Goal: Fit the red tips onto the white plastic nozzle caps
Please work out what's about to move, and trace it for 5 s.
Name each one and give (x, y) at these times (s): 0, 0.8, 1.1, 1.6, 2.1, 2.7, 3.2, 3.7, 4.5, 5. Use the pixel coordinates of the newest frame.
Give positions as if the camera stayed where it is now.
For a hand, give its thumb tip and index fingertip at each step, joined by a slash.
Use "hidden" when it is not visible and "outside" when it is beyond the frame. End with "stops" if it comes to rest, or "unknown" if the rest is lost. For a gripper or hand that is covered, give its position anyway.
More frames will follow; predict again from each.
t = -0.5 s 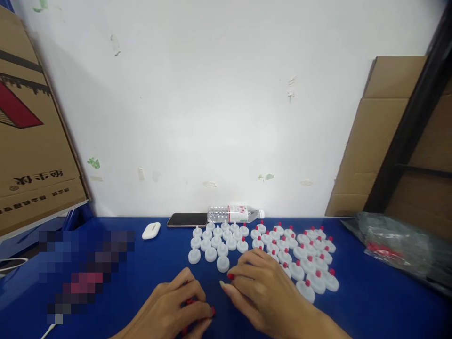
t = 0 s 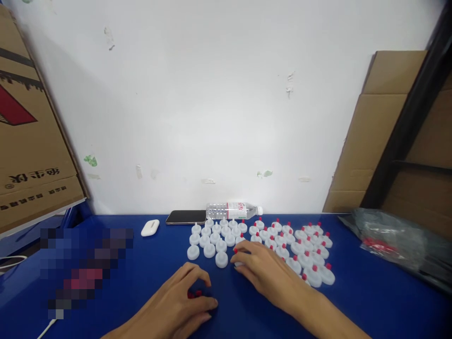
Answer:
white plastic nozzle cap: (222, 259) (222, 259) (225, 261) (220, 289) (217, 287) (198, 334) (218, 283) (230, 250) (228, 266) hidden
small red tip: hidden hidden hidden (203, 286) (206, 285) (201, 299) (196, 314) (225, 242) (227, 258) hidden
left hand: (202, 306)/(218, 308) (204, 308)/(212, 315) (202, 297)/(211, 301) (200, 289)/(206, 286) (199, 285)/(211, 289) outside/(206, 321) (192, 337)/(210, 295) (202, 307)/(213, 298) (205, 301)/(211, 312) (206, 300)/(212, 310)
right hand: (241, 265)/(232, 267) (220, 284)/(215, 263) (222, 275)/(217, 263) (212, 307)/(213, 306) (213, 300)/(211, 301) (200, 335)/outside (205, 318)/(199, 325) (235, 269)/(217, 246) (229, 271)/(226, 275) (233, 256)/(229, 244)

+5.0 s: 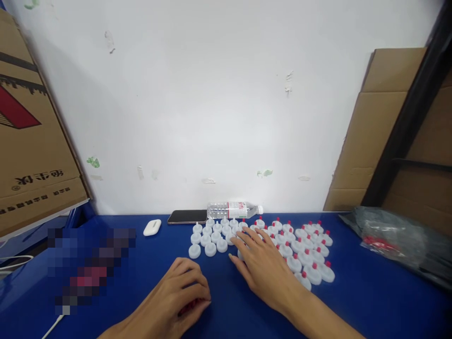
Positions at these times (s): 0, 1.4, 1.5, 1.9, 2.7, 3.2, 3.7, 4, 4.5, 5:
white plastic nozzle cap: hidden (209, 260) (205, 265) (199, 277) (198, 281) (195, 283) (191, 285) (198, 276) (242, 232) hidden
small red tip: hidden (190, 270) (188, 267) (188, 270) (187, 277) (190, 282) (194, 287) (196, 291) (240, 224) hidden
left hand: (207, 297)/(213, 307) (197, 262)/(199, 267) (196, 258)/(199, 265) (198, 263)/(200, 269) (195, 271)/(197, 267) (194, 293)/(208, 302) (194, 304)/(210, 299) (195, 298)/(215, 277) (201, 290)/(208, 289) (192, 313)/(200, 307)
right hand: (234, 255)/(230, 242) (203, 279)/(206, 254) (204, 275)/(201, 257) (204, 285)/(192, 281) (210, 292)/(194, 288) (205, 313)/(189, 305) (199, 309)/(190, 307) (203, 303)/(196, 296) (239, 237)/(236, 231) (229, 246)/(226, 239)

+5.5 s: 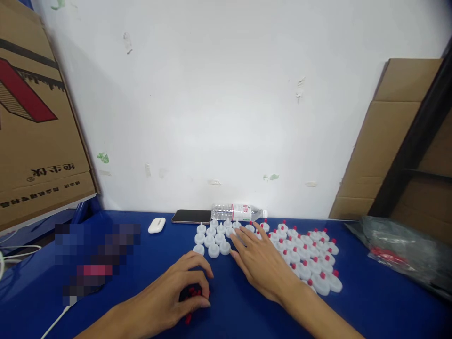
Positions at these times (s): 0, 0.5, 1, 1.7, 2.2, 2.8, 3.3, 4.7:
white plastic nozzle cap: (233, 243) (229, 249) (219, 274) (216, 274) (209, 287) (220, 268) (231, 261) (230, 261)
white plastic nozzle cap: (225, 248) (225, 248) (225, 248) (225, 248) (225, 248) (225, 248) (225, 248) (231, 241)
small red tip: hidden hidden (206, 271) (207, 276) (205, 310) (215, 282) (230, 252) (230, 253)
small red tip: hidden hidden hidden (203, 338) (203, 338) (203, 338) hidden (197, 255)
left hand: (208, 303)/(206, 306) (203, 308)/(207, 311) (205, 270)/(209, 272) (207, 272)/(212, 278) (208, 324)/(224, 280) (206, 286)/(206, 278) (204, 334)/outside (200, 262)/(209, 246)
right hand: (232, 250)/(229, 236) (228, 258)/(223, 258) (218, 281)/(214, 282) (218, 276)/(213, 282) (214, 321)/(213, 324) (219, 292)/(216, 289) (221, 280)/(230, 269) (226, 244)/(223, 239)

